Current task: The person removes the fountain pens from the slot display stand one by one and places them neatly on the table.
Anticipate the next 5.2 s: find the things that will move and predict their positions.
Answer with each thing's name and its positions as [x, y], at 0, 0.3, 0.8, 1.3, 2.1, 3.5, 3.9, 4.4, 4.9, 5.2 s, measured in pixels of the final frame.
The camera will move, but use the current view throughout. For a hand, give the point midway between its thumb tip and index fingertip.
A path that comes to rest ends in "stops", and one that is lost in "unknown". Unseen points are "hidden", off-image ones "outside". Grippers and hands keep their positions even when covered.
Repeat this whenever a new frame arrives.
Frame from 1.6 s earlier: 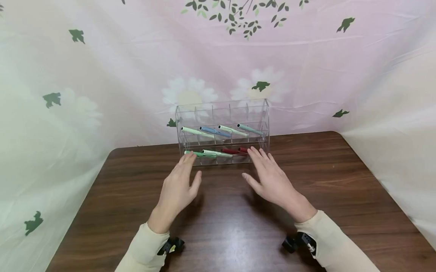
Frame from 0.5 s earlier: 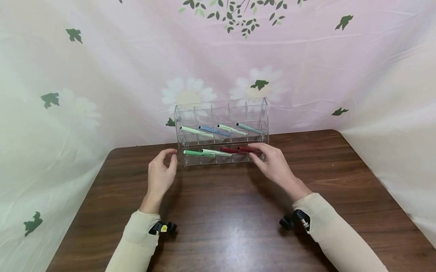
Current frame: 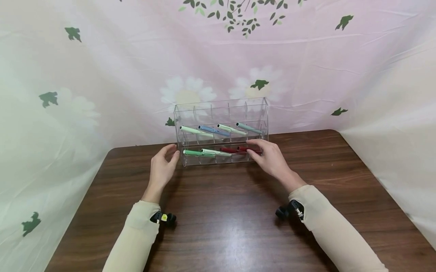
dark red fountain pen: [249, 150] [250, 150] [250, 149] [251, 148] [255, 144] [270, 153] [276, 158] [279, 167] [278, 173] [279, 173]
right hand: [251, 146] [249, 147] [246, 149] [248, 148] [253, 142] [271, 146] [279, 148] [281, 154] [279, 160] [279, 161]

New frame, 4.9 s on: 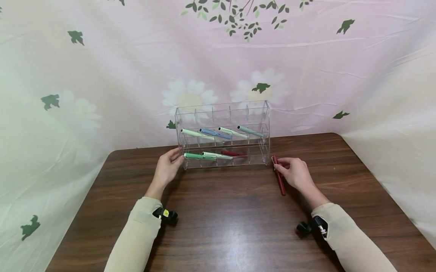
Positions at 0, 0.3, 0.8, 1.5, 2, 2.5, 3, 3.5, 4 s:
right hand: [281, 163] [281, 164] [280, 165] [281, 155] [278, 146] [270, 140] [261, 136] [257, 131] [251, 130]

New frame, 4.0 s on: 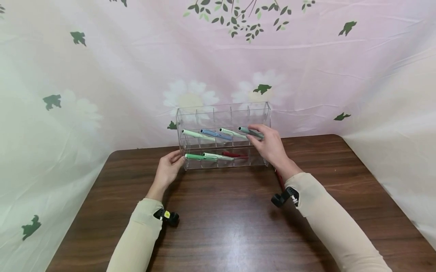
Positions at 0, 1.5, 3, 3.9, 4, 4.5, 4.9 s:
gray-teal fountain pen: [253, 133] [256, 129] [268, 134] [280, 155] [281, 156] [285, 167] [286, 173]
right hand: [252, 131] [253, 126] [271, 129] [283, 144] [283, 145] [287, 156] [287, 161]

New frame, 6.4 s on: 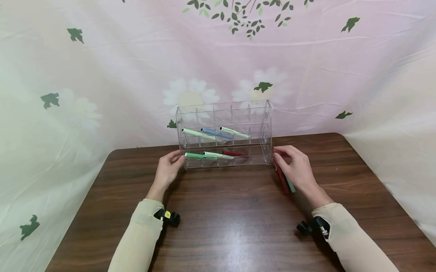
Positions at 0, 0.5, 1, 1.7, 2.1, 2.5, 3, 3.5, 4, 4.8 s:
dark red fountain pen: [235, 153] [235, 153] [235, 153] [235, 153] [235, 153] [235, 153] [235, 153] [237, 154] [240, 150] [250, 151]
right hand: [280, 152] [272, 152] [260, 151] [246, 152] [239, 153] [236, 153] [233, 154] [234, 153] [238, 149] [246, 147]

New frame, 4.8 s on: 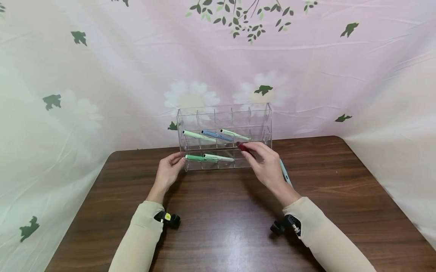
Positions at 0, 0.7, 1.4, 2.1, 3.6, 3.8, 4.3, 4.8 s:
dark red fountain pen: [250, 153] [263, 155] [274, 157] [288, 164] [295, 174] stops
right hand: [246, 149] [261, 152] [273, 153] [288, 155] [294, 165] [294, 165] [295, 159] [288, 149]

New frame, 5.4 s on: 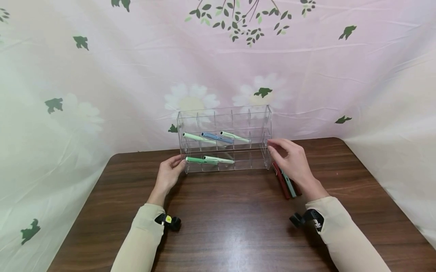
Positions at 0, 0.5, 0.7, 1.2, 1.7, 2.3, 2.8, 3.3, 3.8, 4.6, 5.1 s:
pale mint fountain pen: [234, 137] [234, 137] [234, 137] [234, 137] [234, 137] [234, 137] [235, 135] [237, 132] [241, 130] [254, 137] [268, 145]
right hand: [273, 145] [259, 142] [255, 140] [246, 136] [237, 135] [233, 134] [234, 133] [236, 129] [241, 128] [255, 136] [268, 140]

